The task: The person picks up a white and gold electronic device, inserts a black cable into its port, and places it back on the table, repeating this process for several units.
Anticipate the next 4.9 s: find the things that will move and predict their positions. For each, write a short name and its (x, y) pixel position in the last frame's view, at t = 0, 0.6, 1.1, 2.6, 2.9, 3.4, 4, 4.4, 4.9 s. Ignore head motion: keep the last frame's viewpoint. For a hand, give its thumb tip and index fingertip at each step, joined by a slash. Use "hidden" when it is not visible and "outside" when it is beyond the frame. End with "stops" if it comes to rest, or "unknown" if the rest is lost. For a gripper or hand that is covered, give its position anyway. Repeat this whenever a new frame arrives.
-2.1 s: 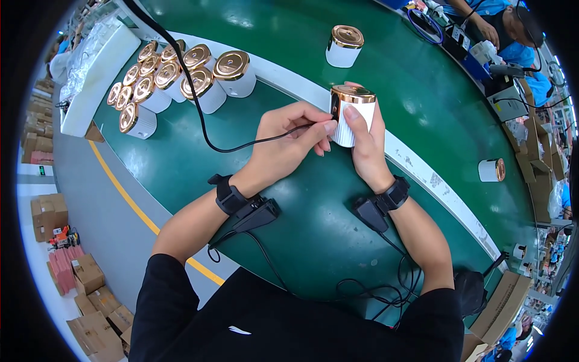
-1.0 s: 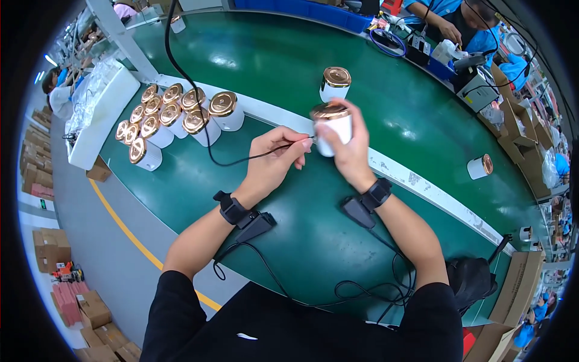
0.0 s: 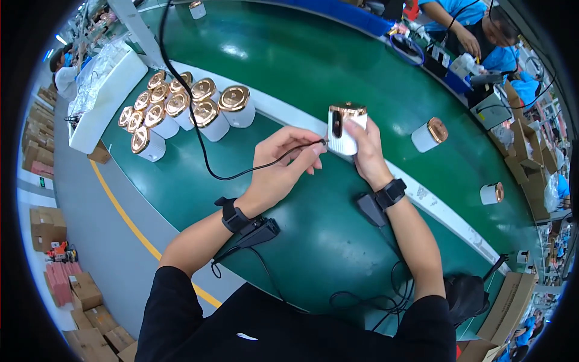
white and gold device: (346, 129) (339, 133) (338, 134) (341, 135) (340, 136) (336, 140) (334, 134) stops
black cable: (207, 167) (216, 166) (215, 157) (214, 144) (215, 146) (223, 162) (225, 160) (227, 157) (235, 151)
right hand: (349, 115)/(336, 110) (334, 129)/(332, 111) (327, 133)/(329, 114) (330, 127)/(336, 108) (329, 129)/(334, 110) (331, 131)/(332, 108) (328, 121)/(328, 106) (328, 119)/(323, 113) (325, 118)/(325, 117)

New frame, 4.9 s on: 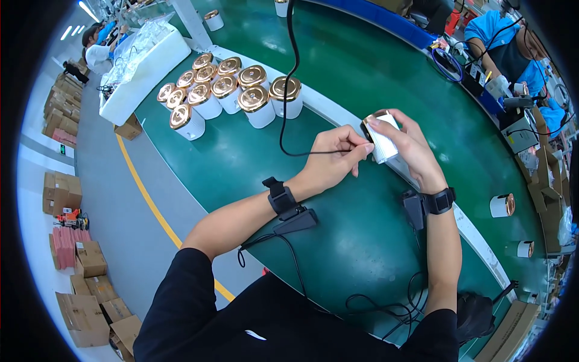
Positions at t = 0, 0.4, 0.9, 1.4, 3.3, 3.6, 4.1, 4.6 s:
white and gold device: (382, 137) (426, 121) (434, 130) (439, 139) (474, 166) stops
black cable: (281, 142) (278, 146) (279, 140) (282, 138) (274, 133) stops
left hand: (370, 149)/(366, 150) (368, 150)/(363, 152) (365, 151)/(359, 153) (366, 151)/(360, 153) (359, 145)/(362, 148) stops
right hand: (375, 122)/(372, 122) (419, 106)/(425, 106) (427, 116)/(444, 113) (440, 117)/(448, 119) (369, 153)/(371, 162) (370, 150)/(372, 158) (371, 149)/(372, 157) (372, 148)/(371, 154)

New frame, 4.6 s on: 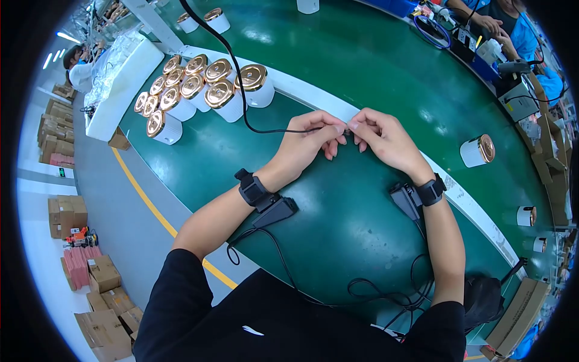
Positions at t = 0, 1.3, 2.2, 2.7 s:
black cable: (246, 121) (241, 125) (236, 122) (260, 130)
left hand: (339, 129)/(344, 130) (335, 126)/(344, 127) (332, 128)/(342, 131) (354, 149)/(360, 154)
right hand: (352, 125)/(353, 132) (353, 125)/(353, 131) (351, 123)/(357, 130) (369, 113)/(365, 112)

